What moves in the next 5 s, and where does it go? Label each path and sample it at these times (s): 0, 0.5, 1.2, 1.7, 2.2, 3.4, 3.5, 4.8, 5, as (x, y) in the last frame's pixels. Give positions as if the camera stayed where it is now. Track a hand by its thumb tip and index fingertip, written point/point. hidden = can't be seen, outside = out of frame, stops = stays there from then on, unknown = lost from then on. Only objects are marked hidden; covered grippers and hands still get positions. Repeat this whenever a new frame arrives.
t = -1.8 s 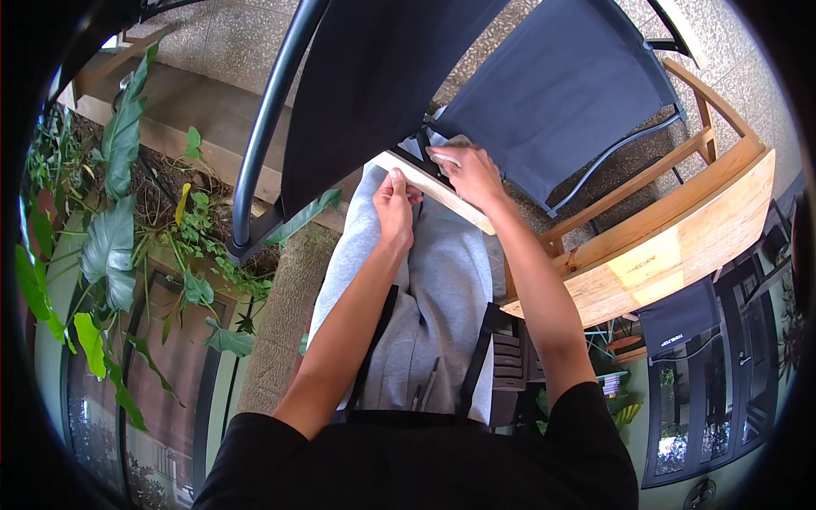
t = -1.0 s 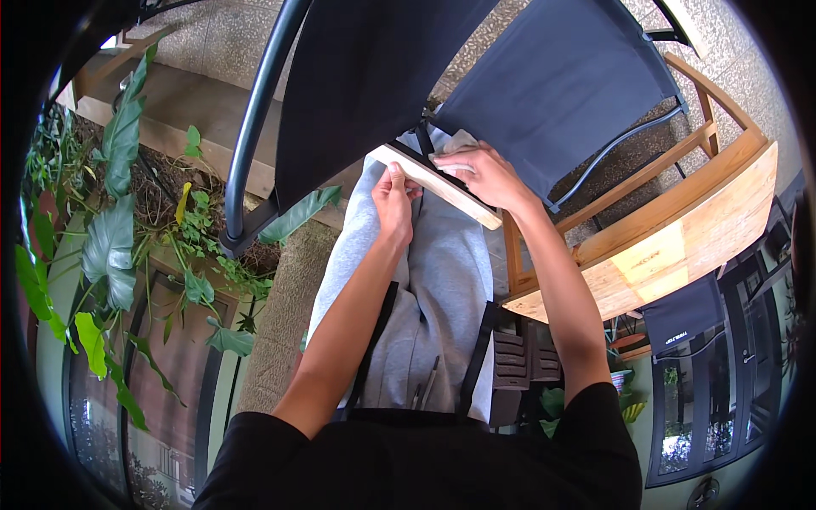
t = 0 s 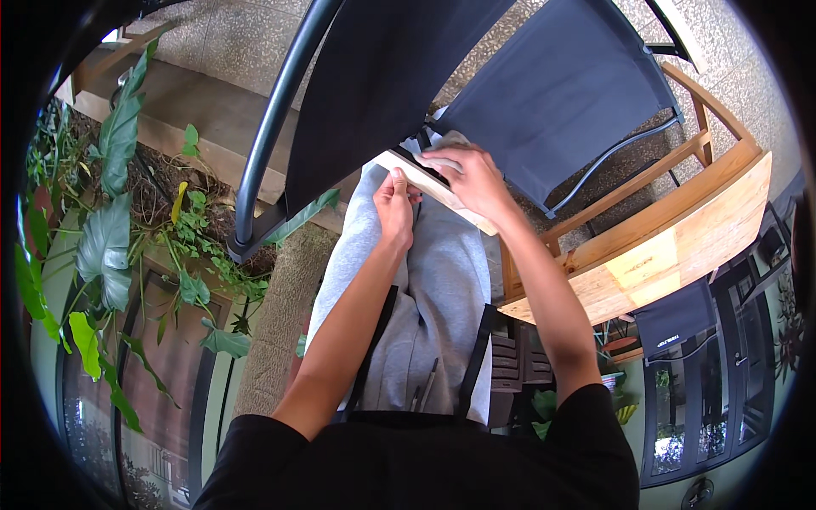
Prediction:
small grey-beige cleaning cloth: (450, 148) (454, 156) (454, 153) (517, 202) (505, 199) (504, 200) (508, 219) (512, 216) (515, 215)
right hand: (441, 167)/(428, 155) (453, 176)/(436, 167) (446, 169)/(435, 163) (508, 215)/(500, 207) (500, 210)/(488, 191) (495, 197)/(487, 184) (498, 210)/(487, 195) (504, 228)/(494, 210) (509, 221)/(500, 200)

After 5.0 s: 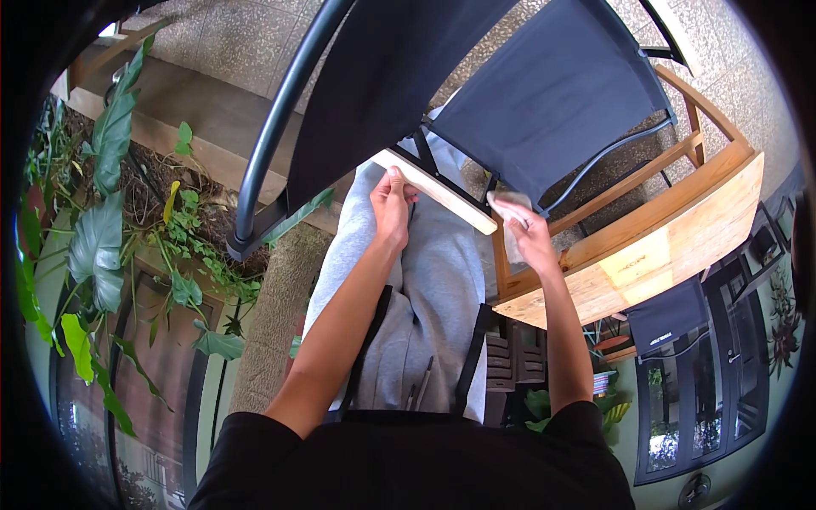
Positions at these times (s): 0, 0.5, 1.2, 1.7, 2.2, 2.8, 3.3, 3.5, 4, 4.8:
small grey-beige cleaning cloth: (511, 214) (442, 149) (442, 162) (435, 154) (425, 141) (432, 137) (456, 160) (431, 149) (468, 173) (464, 161)
right hand: (505, 220)/(496, 200) (435, 157)/(426, 145) (443, 159)/(428, 153) (434, 155)/(423, 155) (439, 139)/(421, 139) (443, 141)/(425, 138) (472, 160)/(450, 147) (453, 149)/(432, 138) (437, 160)/(430, 156) (429, 153)/(435, 166)

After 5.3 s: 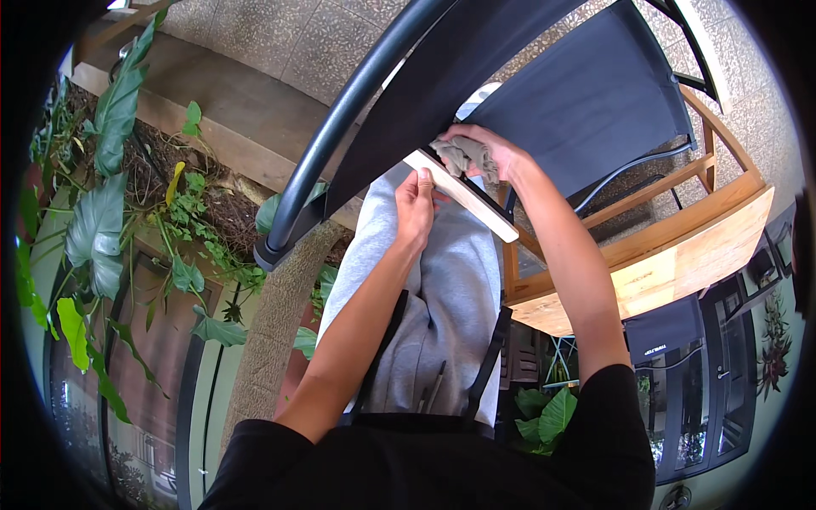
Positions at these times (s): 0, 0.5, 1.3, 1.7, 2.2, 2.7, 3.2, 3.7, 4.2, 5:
small grey-beige cleaning cloth: (464, 156) (467, 153) (489, 146) (471, 135) (467, 148) (465, 124) (466, 143) (478, 156) (460, 156) (479, 176)
right hand: (447, 128)/(442, 144) (447, 136)/(443, 149) (486, 123)/(478, 118) (459, 116)/(454, 122) (461, 122)/(451, 114) (466, 103)/(463, 100) (463, 120)/(463, 118) (472, 132)/(461, 133) (451, 133)/(444, 138) (462, 148)/(456, 155)

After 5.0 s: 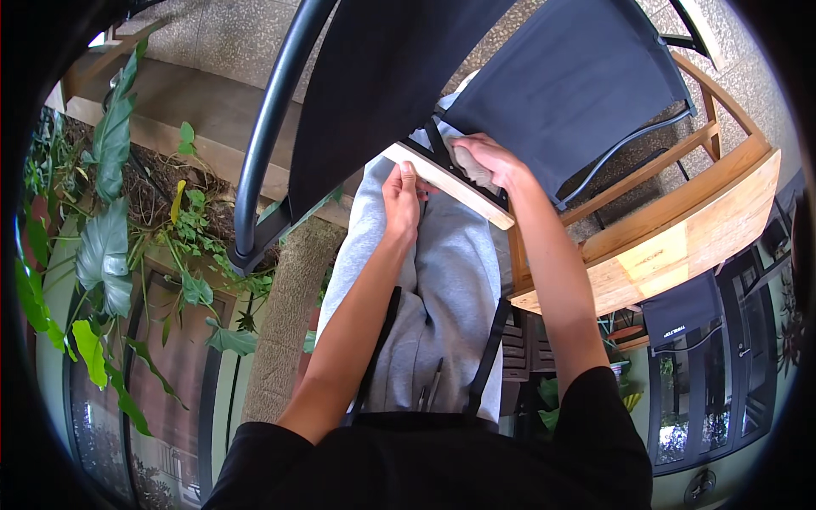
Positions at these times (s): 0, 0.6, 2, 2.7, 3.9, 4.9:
small grey-beige cleaning cloth: (472, 166) (468, 166) (489, 173) (529, 197) (529, 193) (510, 180)
right hand: (451, 139)/(447, 147) (453, 143)/(445, 150) (459, 153)/(465, 168) (508, 186)/(495, 184) (522, 188)/(498, 177) (516, 186)/(499, 179)

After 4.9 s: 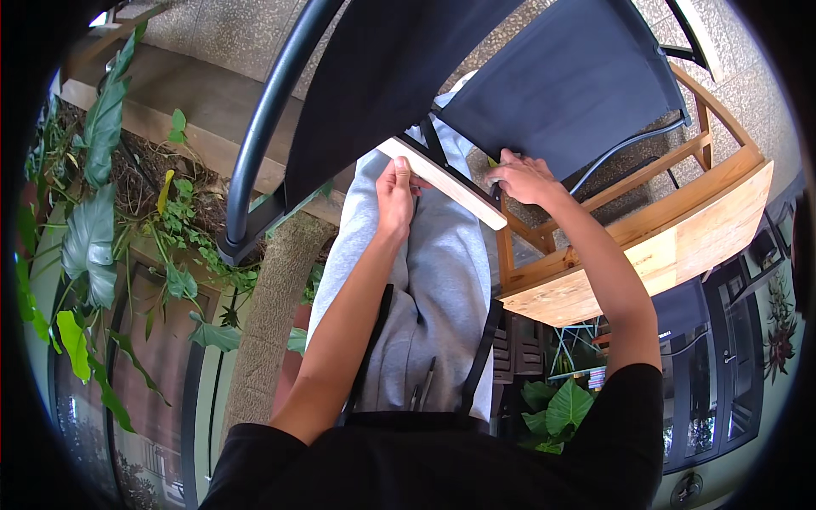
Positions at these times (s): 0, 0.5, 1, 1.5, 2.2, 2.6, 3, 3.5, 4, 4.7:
small grey-beige cleaning cloth: (500, 181) (521, 215) (505, 176) (492, 224) (445, 225) (456, 183) (468, 176) (475, 160) (461, 184) (484, 141)
left hand: (399, 156)/(419, 169) (399, 156)/(418, 169) (400, 157)/(421, 168) (453, 158)/(439, 145) (500, 217)/(509, 198) (500, 222)/(511, 208) (506, 200)/(512, 190) (512, 205)/(515, 187) (510, 199)/(508, 182) (523, 203)/(517, 180)
right hand: (506, 187)/(489, 180) (502, 200)/(486, 190) (511, 182)/(497, 166) (494, 219)/(488, 187) (455, 210)/(464, 188) (469, 169)/(488, 160) (461, 175)/(486, 174) (483, 159)/(498, 153) (466, 181)/(488, 175) (487, 145)/(507, 144)

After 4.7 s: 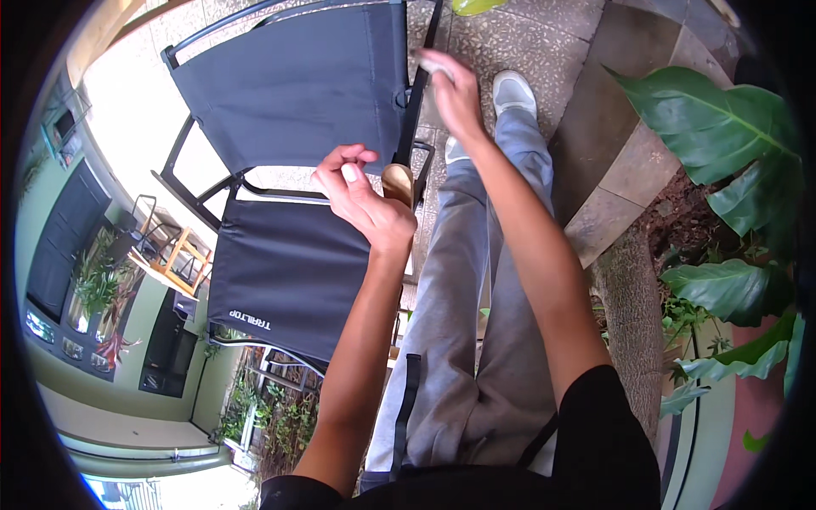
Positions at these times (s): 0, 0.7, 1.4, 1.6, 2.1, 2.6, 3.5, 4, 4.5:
small grey-beige cleaning cloth: (432, 87) (430, 87) (426, 67) (435, 22) (396, 140) (439, 55) (418, 84) (415, 70) (415, 100)
left hand: (346, 165)/(357, 148) (335, 146)/(353, 135) (331, 154)/(352, 149) (336, 154)/(358, 147) (324, 155)/(347, 148) (335, 148)/(355, 138) (324, 151)/(347, 140) stops
right hand: (438, 76)/(420, 52) (441, 88)/(428, 59) (434, 72)/(412, 60) (445, 29)/(429, 16) (410, 157)/(406, 105) (443, 58)/(450, 26) (422, 91)/(426, 63) (418, 52)/(415, 44) (419, 94)/(423, 69)

